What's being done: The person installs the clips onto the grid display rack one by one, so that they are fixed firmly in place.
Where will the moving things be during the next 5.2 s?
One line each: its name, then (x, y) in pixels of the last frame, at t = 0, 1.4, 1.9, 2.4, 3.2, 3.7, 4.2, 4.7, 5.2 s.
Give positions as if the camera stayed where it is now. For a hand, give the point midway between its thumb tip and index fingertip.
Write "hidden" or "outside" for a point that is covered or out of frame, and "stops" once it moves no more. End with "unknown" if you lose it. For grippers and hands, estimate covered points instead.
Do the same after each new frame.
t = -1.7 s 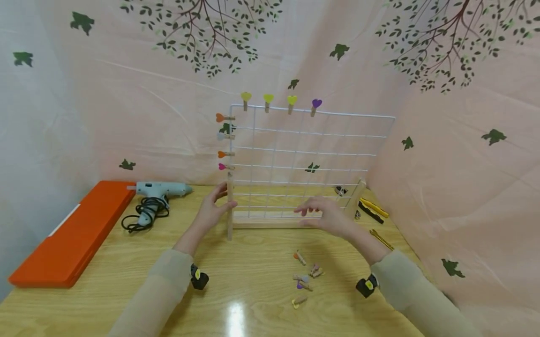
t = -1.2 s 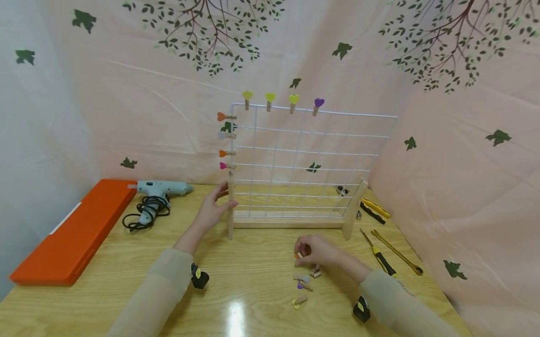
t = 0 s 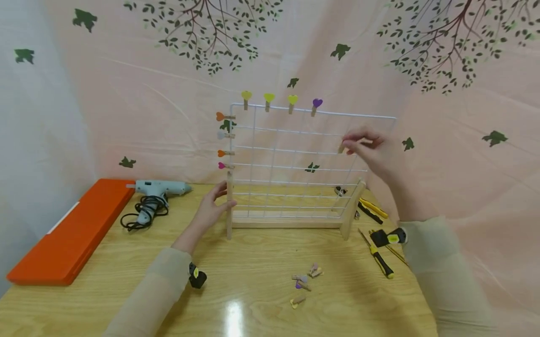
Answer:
orange heart clip: (343, 147) (342, 109) stops
pale pink heart clip: (313, 269) (313, 269) (313, 269) (313, 268) (339, 180) (369, 115) (361, 111) stops
right hand: (345, 143) (341, 141) (315, 239) (312, 267) (339, 180) (372, 107) (363, 102) (368, 100) (348, 166)

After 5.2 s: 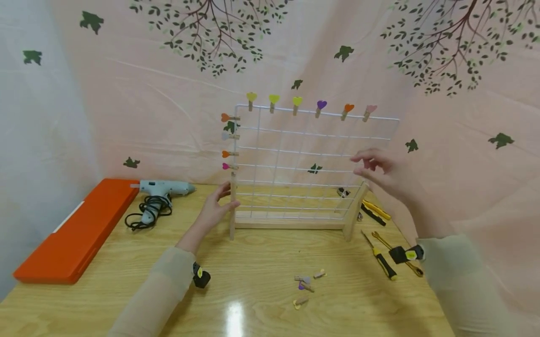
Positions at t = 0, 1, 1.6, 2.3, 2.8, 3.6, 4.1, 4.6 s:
yellow heart clip: (319, 274) (320, 274) (331, 246) (396, 140) (392, 111) stops
right hand: (354, 168) (323, 273) (331, 247) (398, 133) (395, 103) (397, 108) (324, 210) (304, 275)

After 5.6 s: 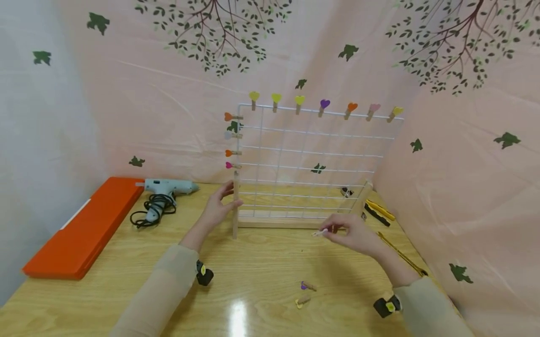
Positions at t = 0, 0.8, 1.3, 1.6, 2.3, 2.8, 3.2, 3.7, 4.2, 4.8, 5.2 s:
pale blue heart clip: (321, 232) (407, 143) (401, 136) stops
purple heart clip: (307, 286) (307, 286) (307, 286) (307, 286) (307, 286) (307, 286) (306, 285) (304, 276) (331, 220) (381, 172) (394, 156)
right hand: (323, 233) (413, 145) (408, 133) (409, 133) (338, 199) (306, 269) (302, 286) (302, 277) (327, 224) (389, 173) (401, 156)

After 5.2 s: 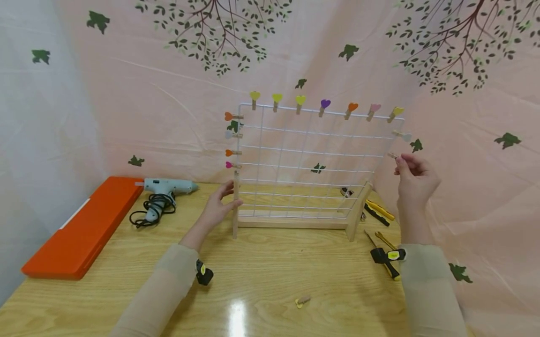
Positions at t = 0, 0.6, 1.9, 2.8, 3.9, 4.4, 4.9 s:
yellow heart clip: (302, 301) (302, 301) (302, 301) (299, 292) (382, 177) (382, 170) (374, 168)
right hand: (401, 156) (395, 153) (299, 278) (299, 291) (388, 174) (387, 169) (379, 168)

